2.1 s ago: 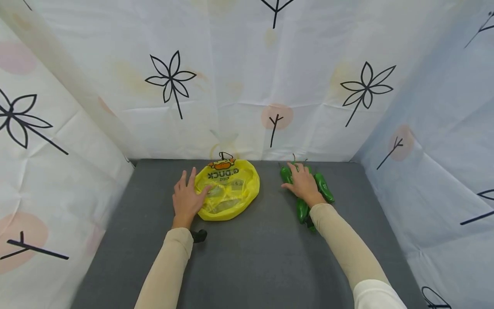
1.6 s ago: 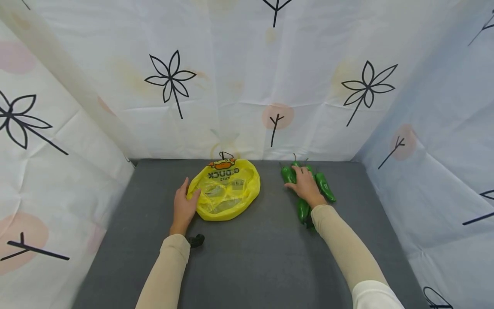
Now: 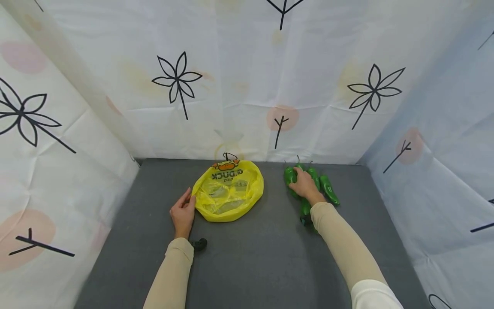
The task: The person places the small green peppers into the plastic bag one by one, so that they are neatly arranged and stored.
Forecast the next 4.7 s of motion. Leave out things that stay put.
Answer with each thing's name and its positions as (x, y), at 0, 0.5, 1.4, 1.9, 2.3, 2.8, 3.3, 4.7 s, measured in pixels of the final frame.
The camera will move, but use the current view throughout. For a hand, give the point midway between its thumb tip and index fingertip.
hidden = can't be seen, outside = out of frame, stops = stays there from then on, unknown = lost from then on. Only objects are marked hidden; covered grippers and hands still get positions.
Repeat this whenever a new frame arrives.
small green pepper: (291, 180) (293, 180) (286, 172) (276, 168) (266, 170) (255, 174) (244, 177) (223, 190)
right hand: (292, 176) (292, 173) (284, 164) (273, 159) (263, 162) (251, 165) (240, 168) (220, 182)

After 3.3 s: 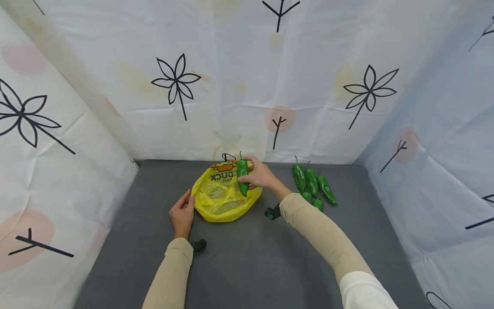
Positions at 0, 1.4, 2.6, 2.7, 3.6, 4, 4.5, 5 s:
small green pepper: (243, 177) (222, 190) (216, 194) stops
right hand: (239, 168) (219, 182) (215, 184) (216, 184) (217, 175) (221, 175) (226, 174) (237, 174)

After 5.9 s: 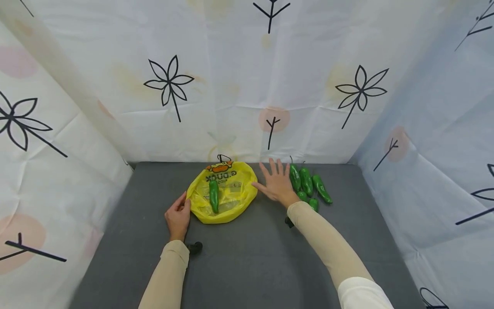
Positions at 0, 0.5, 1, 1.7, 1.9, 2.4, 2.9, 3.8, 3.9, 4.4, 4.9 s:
small green pepper: (295, 178) (295, 178) (295, 178) (295, 178) (295, 178) (290, 177) (289, 178) (279, 175) (278, 174) (269, 173) (260, 174)
right hand: (256, 173) (265, 175) (276, 176) (285, 174) (288, 173) (289, 174) (290, 171) (279, 167) (277, 167) (269, 165) (260, 166)

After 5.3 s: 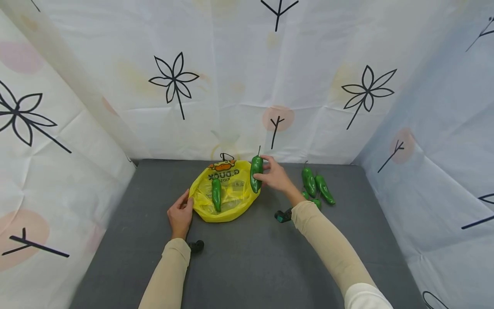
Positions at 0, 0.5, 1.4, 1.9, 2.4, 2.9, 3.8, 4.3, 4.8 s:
small green pepper: (256, 174) (246, 176) (230, 182) (228, 187) (225, 188) stops
right hand: (255, 165) (245, 168) (228, 173) (225, 178) (223, 180) (224, 181) (222, 186) (223, 179) (223, 175)

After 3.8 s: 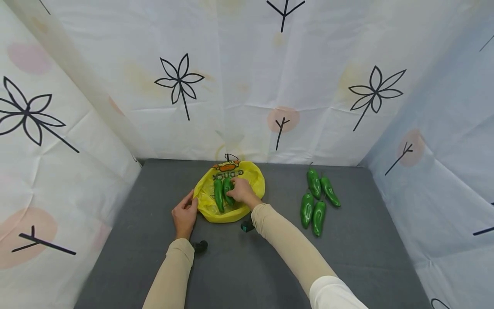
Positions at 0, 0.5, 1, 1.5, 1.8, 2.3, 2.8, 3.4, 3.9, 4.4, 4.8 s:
right hand: (226, 187) (228, 180) (227, 176) (231, 177) unknown

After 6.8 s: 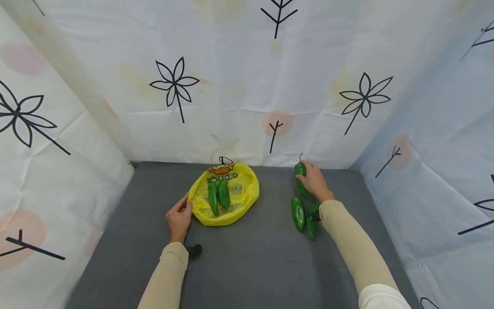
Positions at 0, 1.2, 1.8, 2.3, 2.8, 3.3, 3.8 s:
small green pepper: (301, 178) (281, 175) (270, 175) (257, 176) (247, 178) (240, 181) (235, 187)
right hand: (298, 168) (280, 162) (267, 161) (255, 163) (244, 165) (238, 169) (233, 176)

